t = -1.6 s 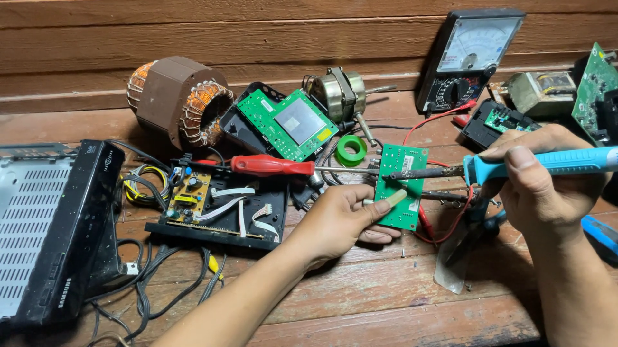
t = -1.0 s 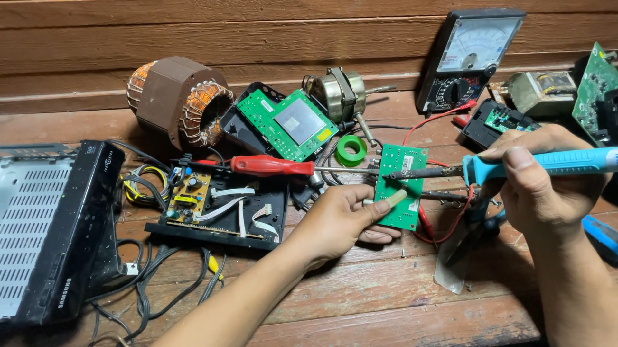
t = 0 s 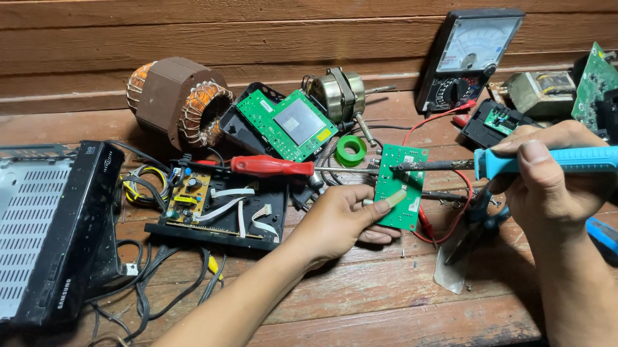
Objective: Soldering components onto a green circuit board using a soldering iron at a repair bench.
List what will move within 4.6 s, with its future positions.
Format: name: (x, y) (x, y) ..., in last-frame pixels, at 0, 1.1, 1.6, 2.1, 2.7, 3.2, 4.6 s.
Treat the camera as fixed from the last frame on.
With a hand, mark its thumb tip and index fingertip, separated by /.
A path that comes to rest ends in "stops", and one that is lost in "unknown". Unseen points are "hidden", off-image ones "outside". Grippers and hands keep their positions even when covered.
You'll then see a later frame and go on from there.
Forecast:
blue soldering iron: (508, 163) (511, 165) (504, 168) (503, 168) (500, 169) (497, 169) (423, 151)
left hand: (392, 204)/(386, 213) (394, 203)/(389, 212) (395, 202)/(383, 213) (396, 203)/(388, 213) (396, 201)/(381, 214) (397, 202)/(382, 213) (386, 214)/(375, 189)
right hand: (527, 145)/(521, 155) (532, 150)/(517, 160) (523, 152)/(507, 159) (524, 151)/(507, 160) (517, 153)/(500, 156) (514, 153)/(499, 157) (402, 232)/(407, 149)

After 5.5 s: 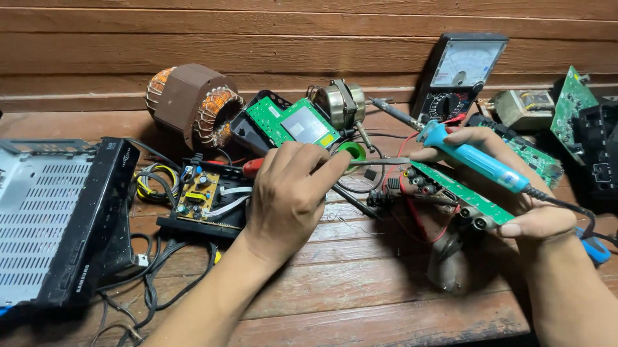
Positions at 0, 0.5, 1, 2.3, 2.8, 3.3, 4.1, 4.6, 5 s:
blue soldering iron: (454, 147) (472, 158) (462, 155) (422, 164) (418, 166) (413, 170) (519, 150) (503, 168) (495, 168)
small green circuit board with connectors: (458, 194) (483, 214) (470, 211) (408, 202) (402, 199) (399, 200) stops
red-handled screwdriver: (307, 165) (322, 191) (317, 189) (306, 168) (300, 168) stops
left hand: (314, 167)/(345, 159) (355, 184)/(368, 179) (353, 181)/(363, 178) (343, 166)/(353, 160) (389, 218)/(367, 201) (400, 214)/(399, 212) (392, 213)/(399, 213) stops
right hand: (510, 231)/(448, 141) (551, 244)/(471, 158) (519, 245)/(456, 156) (415, 244)/(405, 165) (407, 242)/(400, 168) (400, 240)/(396, 172) (535, 146)/(515, 141) (517, 155)/(507, 156) (507, 156)/(500, 158)

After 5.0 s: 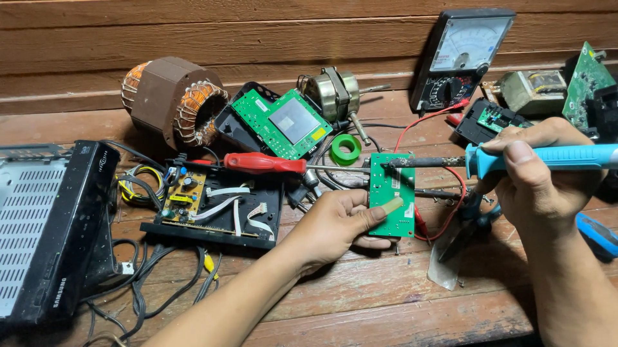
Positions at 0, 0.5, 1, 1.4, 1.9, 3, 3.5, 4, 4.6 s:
right hand: (512, 146)/(505, 148) (512, 147)/(500, 145) (513, 144)/(501, 145) (513, 144)/(500, 145) (506, 145)/(493, 144) (504, 146)/(490, 145) (517, 148)/(506, 146) (502, 151)/(487, 152) (503, 152)/(491, 151)

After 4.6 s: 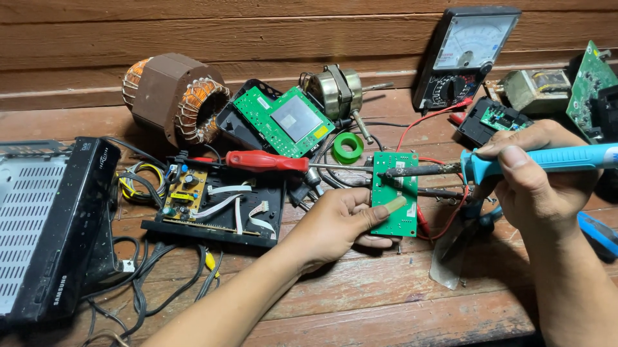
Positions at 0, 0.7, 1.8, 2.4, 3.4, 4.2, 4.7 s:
blue soldering iron: (493, 165) (502, 162) (504, 157) (504, 157) (496, 158) (494, 160) (511, 157)
right hand: (508, 151)/(495, 151) (516, 150)/(501, 150) (517, 143)/(504, 143) (517, 142)/(508, 146) (511, 146)/(497, 143) (508, 147)/(498, 148) (529, 144)/(515, 149)

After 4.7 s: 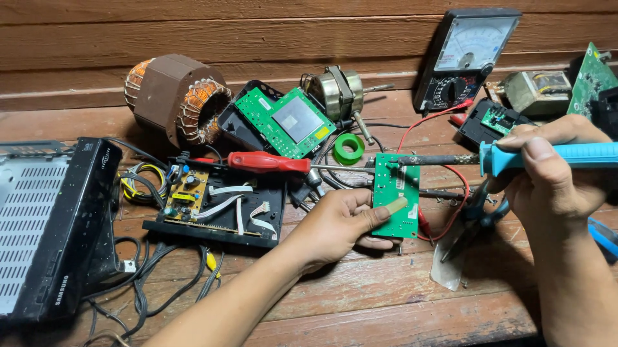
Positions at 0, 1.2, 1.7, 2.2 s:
blue soldering iron: (512, 158) (503, 160) (495, 165) (494, 166)
right hand: (530, 145)/(516, 150) (519, 148)/(502, 145) (510, 153)/(495, 152) (507, 152)/(492, 151)

